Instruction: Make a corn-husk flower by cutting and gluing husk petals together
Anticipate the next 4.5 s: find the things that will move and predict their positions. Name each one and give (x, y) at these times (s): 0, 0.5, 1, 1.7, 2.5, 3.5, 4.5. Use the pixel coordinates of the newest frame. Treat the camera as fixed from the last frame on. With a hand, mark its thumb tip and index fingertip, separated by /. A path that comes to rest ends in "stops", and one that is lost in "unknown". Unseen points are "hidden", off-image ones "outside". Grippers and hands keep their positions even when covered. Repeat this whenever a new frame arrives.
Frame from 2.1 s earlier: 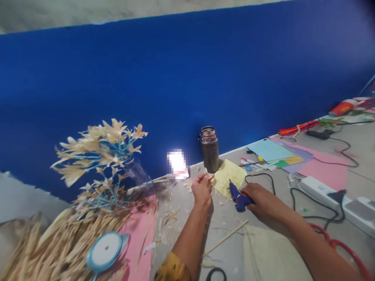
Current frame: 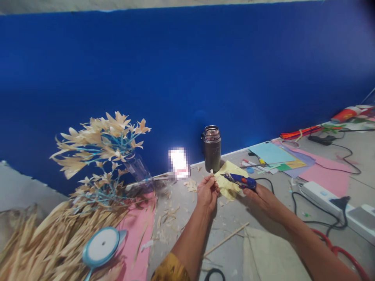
blue hot glue gun: (242, 182) (241, 189) (252, 208) stops
small corn-husk flower: (213, 176) (214, 175) (226, 183) (234, 185) (241, 187) stops
left hand: (216, 177)/(213, 178) (216, 176)/(213, 176) (228, 180)/(224, 180) (234, 185)/(233, 186) (243, 191)/(238, 192) (241, 189)/(233, 186) (241, 191)/(235, 187)
right hand: (242, 189)/(235, 185) (241, 195)/(239, 194) (235, 187)/(231, 185) (248, 179)/(246, 181) (250, 182)/(250, 182) (249, 183)/(249, 184) (245, 183)/(245, 185)

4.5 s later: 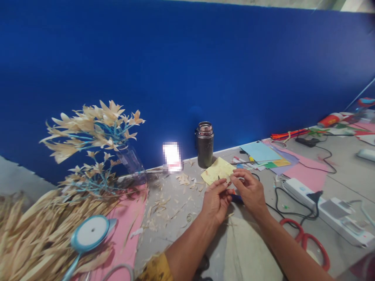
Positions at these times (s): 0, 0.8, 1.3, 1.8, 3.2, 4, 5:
right hand: (233, 177)/(232, 178) (235, 177)/(233, 178) (235, 176)/(234, 178) (235, 176)/(234, 177) (232, 178)/(232, 181) (233, 179)/(231, 171) (229, 186)/(228, 174)

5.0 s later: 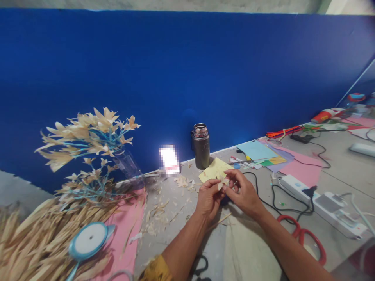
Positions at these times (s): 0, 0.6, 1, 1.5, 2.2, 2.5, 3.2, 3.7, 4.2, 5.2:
right hand: (226, 186)/(224, 175) (226, 185)/(223, 175) (224, 185)/(223, 175) (228, 183)/(226, 177) (229, 176)/(225, 178) (227, 179)/(230, 189) (228, 180)/(230, 189) (230, 176)/(229, 188) (226, 183)/(223, 187) (228, 184)/(226, 187)

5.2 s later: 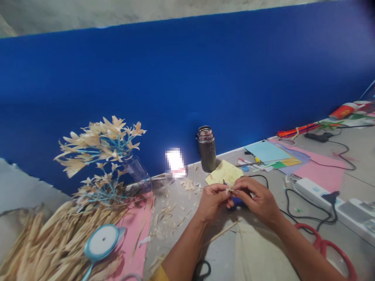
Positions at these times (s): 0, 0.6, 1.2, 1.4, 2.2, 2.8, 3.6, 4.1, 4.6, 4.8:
small corn-husk flower: (229, 191) (210, 204) (181, 216) (172, 221) (167, 212) (170, 209) (194, 207) (194, 205) (198, 183) (205, 179)
loose corn-husk petal: hidden hidden hidden hidden hidden (193, 198) (203, 217) (202, 219) (204, 186) (211, 182)
left hand: (232, 192)/(231, 192) (210, 201)/(210, 201) (183, 213)/(181, 217) (179, 218)/(176, 224) (171, 214)/(171, 219) (173, 211)/(174, 213) (200, 208)/(197, 212) (199, 207)/(196, 210) (203, 180)/(198, 184) (210, 175)/(204, 180)
right hand: (236, 189)/(234, 192) (230, 196)/(227, 199) (226, 202)/(225, 202) (224, 210)/(225, 213) (196, 191)/(198, 192) (196, 204)/(199, 207) (201, 214)/(205, 218) (204, 202)/(209, 208) (240, 193)/(240, 191) (245, 205)/(235, 195)

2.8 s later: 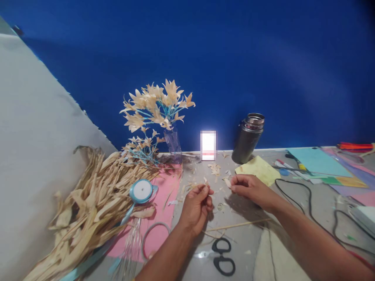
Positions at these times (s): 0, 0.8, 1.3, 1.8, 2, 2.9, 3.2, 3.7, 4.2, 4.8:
blue hot glue gun: (265, 195) (265, 195) (265, 195) (265, 198) (265, 197) (279, 183) (278, 184) (280, 183) (281, 183) (272, 197)
small corn-husk flower: (205, 184) (232, 191) (231, 189) (235, 170) (240, 168) (242, 170) (244, 171) (243, 171) (243, 170) (250, 170)
loose corn-husk petal: (227, 182) (239, 202) (239, 204) (241, 174) (246, 173) hidden hidden hidden hidden hidden
left hand: (211, 187)/(207, 189) (240, 194)/(232, 196) (240, 192)/(231, 194) (243, 168)/(234, 171) (247, 166)/(237, 169) (248, 167)/(240, 170) (249, 168)/(241, 171) (249, 169)/(240, 170) (248, 170)/(239, 171) (258, 170)/(247, 171)
right hand: (230, 188)/(231, 192) (238, 200)/(240, 204) (243, 189)/(245, 197) (278, 193)/(276, 191) (278, 206)/(267, 193) (279, 191)/(271, 196) (278, 192)/(268, 191) (279, 191)/(267, 186) (279, 192)/(267, 185) (274, 190)/(268, 188)

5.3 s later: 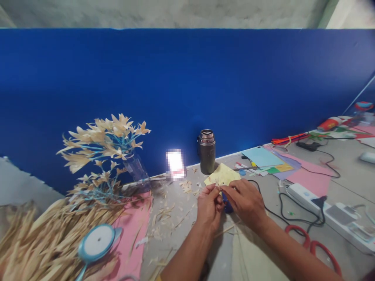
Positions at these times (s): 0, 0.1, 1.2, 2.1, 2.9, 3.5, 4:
left hand: (223, 186)/(217, 189) (222, 187)/(217, 190) (224, 190)/(225, 197) (227, 194)/(227, 199) (220, 191)/(224, 197) (220, 195)/(226, 200) (221, 195)/(227, 208)
right hand: (226, 189)/(221, 188) (225, 190)/(221, 191) (223, 186)/(224, 187) (223, 187)/(225, 189) (223, 191)/(225, 189) (224, 194)/(226, 196) (223, 194)/(226, 194)

